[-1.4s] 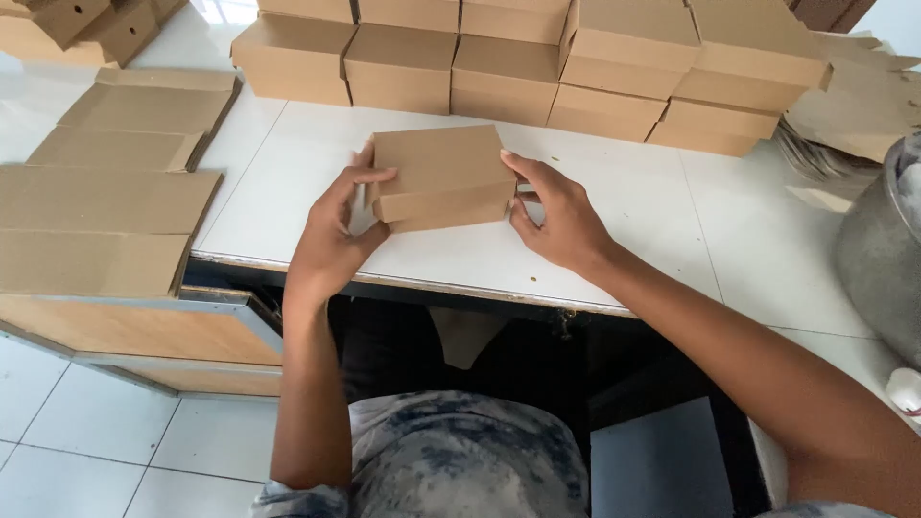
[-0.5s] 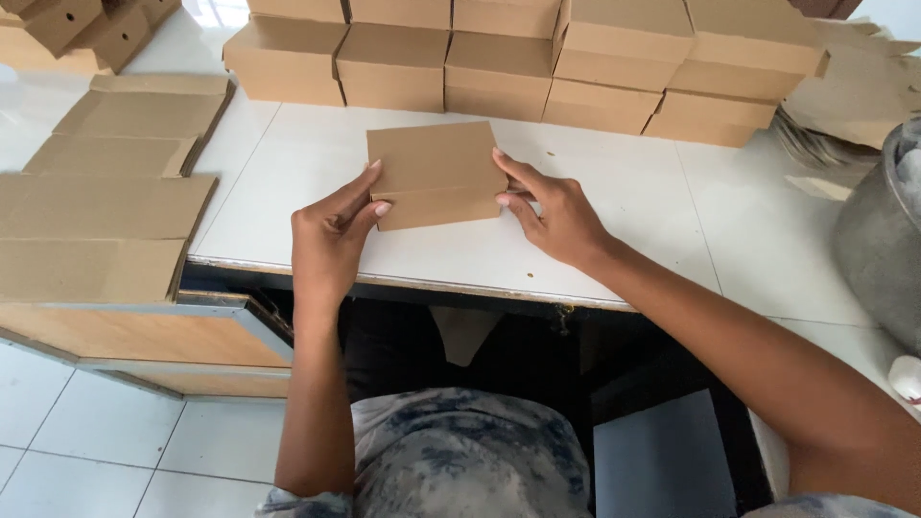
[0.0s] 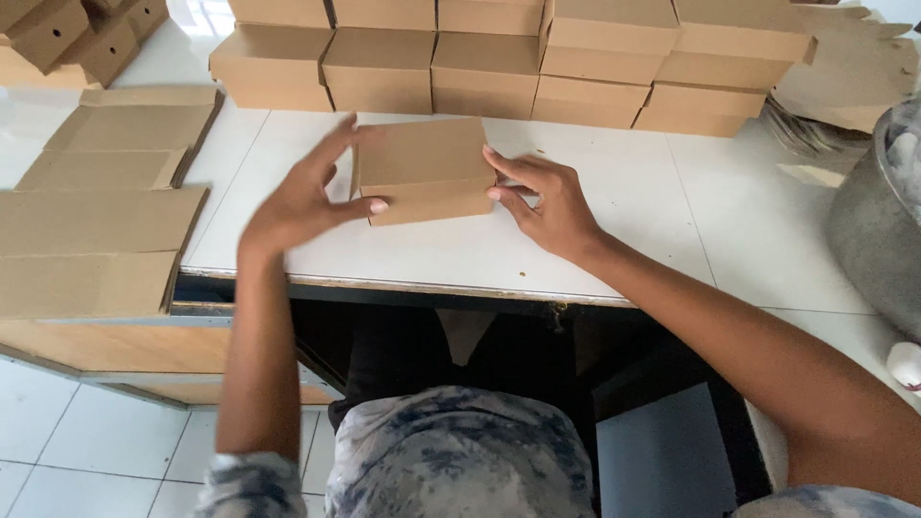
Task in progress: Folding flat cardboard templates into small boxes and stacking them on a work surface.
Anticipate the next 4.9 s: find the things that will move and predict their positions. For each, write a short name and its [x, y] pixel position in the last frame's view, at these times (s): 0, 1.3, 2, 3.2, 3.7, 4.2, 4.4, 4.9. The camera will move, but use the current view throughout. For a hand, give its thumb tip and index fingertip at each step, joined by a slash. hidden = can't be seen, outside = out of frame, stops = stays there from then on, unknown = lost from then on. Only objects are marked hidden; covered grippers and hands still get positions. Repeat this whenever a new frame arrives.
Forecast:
folded cardboard box: [426, 170] [487, 32] [494, 26] stops
left hand: [385, 208]/[380, 128] [453, 39]/[423, 26] unknown
right hand: [493, 191]/[482, 153] [499, 198]/[483, 181] [497, 198]/[483, 183] [502, 205]/[487, 199] stops

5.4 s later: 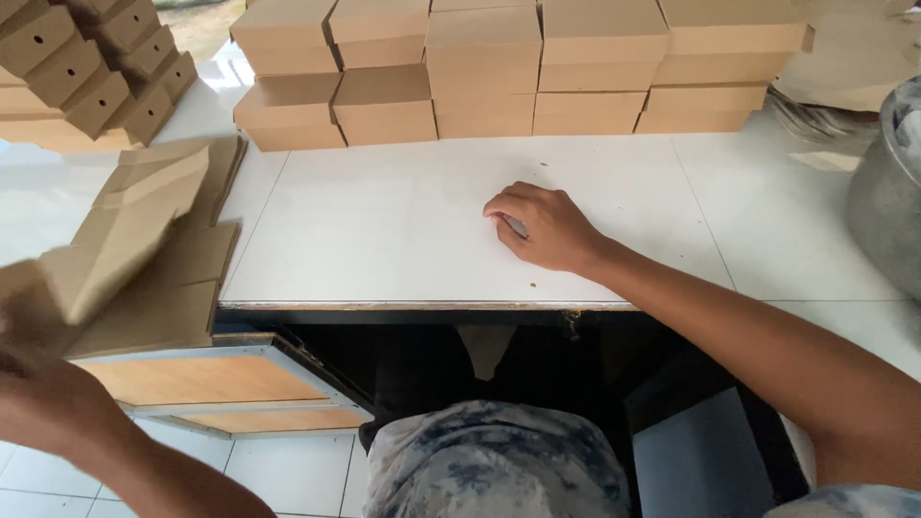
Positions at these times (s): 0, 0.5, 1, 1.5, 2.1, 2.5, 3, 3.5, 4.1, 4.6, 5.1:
flat cardboard box template: [115, 252] [222, 267] [355, 255] [353, 216] [375, 196] [379, 238] [378, 244] [374, 253] [370, 245] [370, 246] [385, 239]
left hand: [4, 346]/[18, 348] [296, 292]/[263, 294] [354, 333]/[304, 253] [187, 263]/[216, 220] [309, 269]/[324, 262] [347, 335]/[346, 327] [346, 297]/[334, 278] [354, 313]/[344, 283] [349, 321]/[378, 298] [309, 265]/[299, 238] [347, 265]/[348, 249]
right hand: [502, 217]/[490, 220] [448, 296]/[433, 219] [462, 268]/[423, 265] [473, 198]/[435, 190] [499, 185]/[465, 144] [518, 233]/[464, 230] [514, 184]/[475, 168] [450, 323]/[432, 258] [444, 286]/[419, 290] [459, 220]/[414, 204] [458, 244]/[445, 232]

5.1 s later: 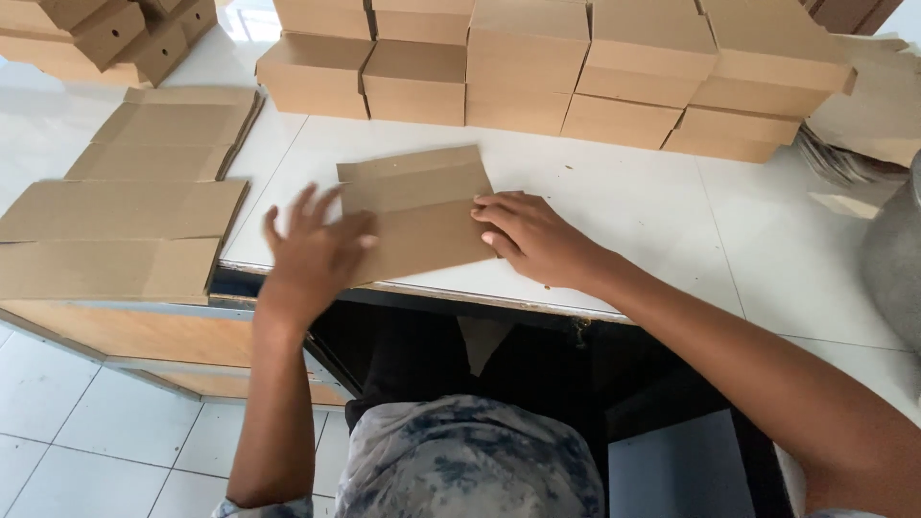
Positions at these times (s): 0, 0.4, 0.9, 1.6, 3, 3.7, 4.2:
flat cardboard box template: [417, 219] [449, 215] [452, 225] [433, 241] [429, 254] [500, 298] [526, 295]
left hand: [375, 240]/[376, 224] [457, 258]/[450, 222] [443, 303]/[436, 222] [430, 201]/[428, 164] [402, 157]/[416, 148] [437, 170]/[450, 163] [522, 173]/[527, 168]
right hand: [488, 234]/[475, 220] [466, 265]/[451, 224] [466, 304]/[454, 231] [475, 278]/[451, 209] [497, 308]/[517, 303] [514, 243]/[507, 206] [529, 206]/[531, 162]

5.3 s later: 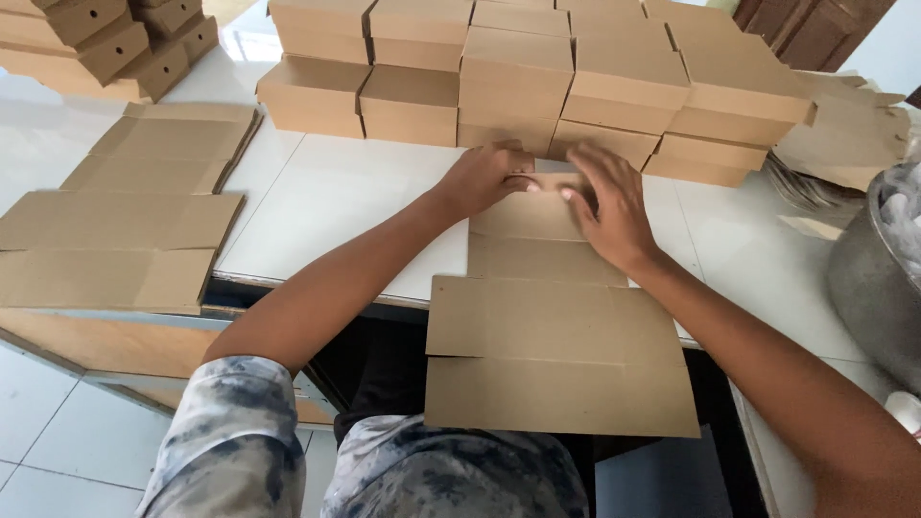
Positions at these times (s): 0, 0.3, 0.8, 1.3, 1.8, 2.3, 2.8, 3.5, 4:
flat cardboard box template: [550, 302] [554, 290] [543, 265] [543, 253] stops
left hand: [530, 186]/[524, 181] [531, 177]/[524, 171] [518, 159]/[517, 156] [523, 133]/[508, 140] [485, 189]/[524, 177] [550, 212]/[550, 191] [545, 225]/[542, 180] [547, 223]/[543, 182] [547, 232]/[547, 186]
right hand: [566, 190]/[567, 152] [595, 174]/[590, 172] [609, 169]/[603, 167] [622, 162]/[610, 163] [590, 204]/[585, 197] [560, 226]/[547, 207] [550, 220]/[537, 190] stops

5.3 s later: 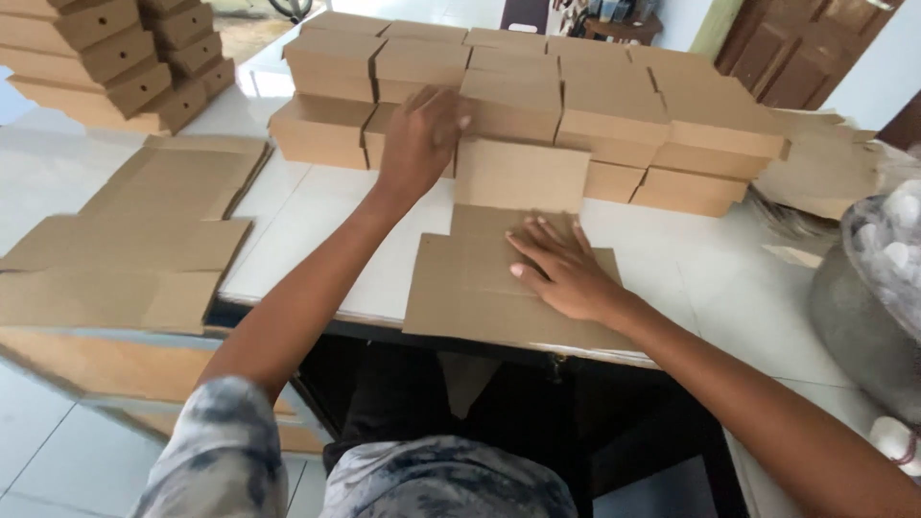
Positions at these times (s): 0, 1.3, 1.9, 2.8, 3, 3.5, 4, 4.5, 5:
flat cardboard box template: [511, 252] [509, 254] [508, 255] [512, 252] [512, 249] [509, 250] [506, 251] [498, 260] [492, 257]
left hand: [461, 116]/[469, 106] [480, 349]/[481, 311] [468, 343]/[467, 311] [438, 337]/[437, 340] [420, 290]/[399, 261] [441, 251]/[424, 250] [437, 249]/[418, 250] [436, 243]/[421, 248] [379, 208]/[409, 221]
right hand: [515, 268]/[506, 232] [493, 311]/[486, 241] [482, 317]/[469, 278] [488, 323]/[473, 270] [489, 323]/[472, 268] [486, 321]/[470, 294] [483, 329]/[466, 302] [481, 373]/[440, 324] [491, 347]/[455, 312]

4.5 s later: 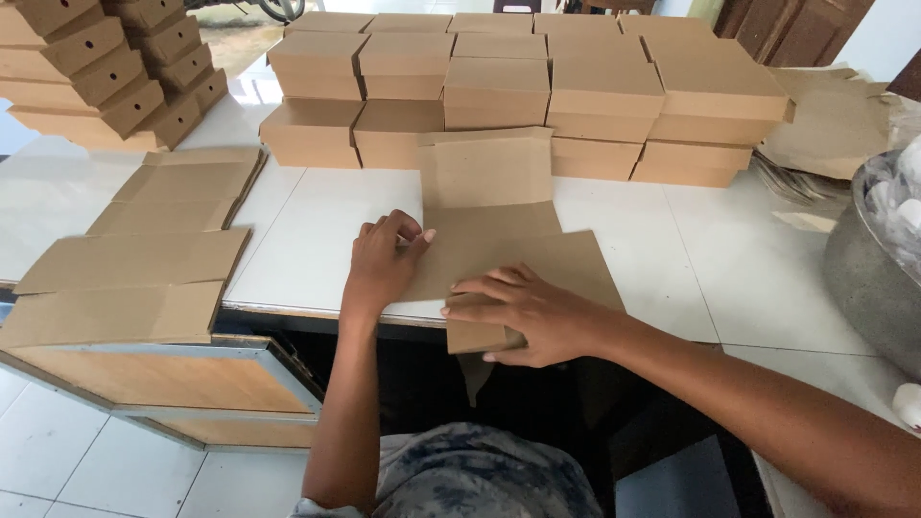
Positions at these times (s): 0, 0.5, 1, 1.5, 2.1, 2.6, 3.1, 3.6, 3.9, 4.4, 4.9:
flat cardboard box template: [497, 245] [489, 242] [495, 246] [491, 248] [495, 247] [495, 246] [497, 252] [499, 252] [499, 253] [486, 263] [469, 268]
left hand: [434, 232]/[420, 239] [371, 201]/[405, 212] [410, 242]/[418, 219] [469, 281]/[473, 256] [458, 260]/[470, 246] [446, 250]/[443, 230] [447, 262]/[442, 209] [433, 232]/[432, 172] [423, 221]/[422, 158] [394, 226]/[386, 159] [381, 250]/[347, 178]
right hand: [487, 359]/[441, 313] [493, 333]/[455, 300] [486, 353]/[451, 325] [492, 352]/[507, 324] [484, 316]/[458, 287] [484, 318]/[457, 301] [483, 324]/[454, 308] [485, 321]/[456, 307] [485, 325]/[456, 311] [487, 345]/[445, 326] [485, 354]/[444, 311]

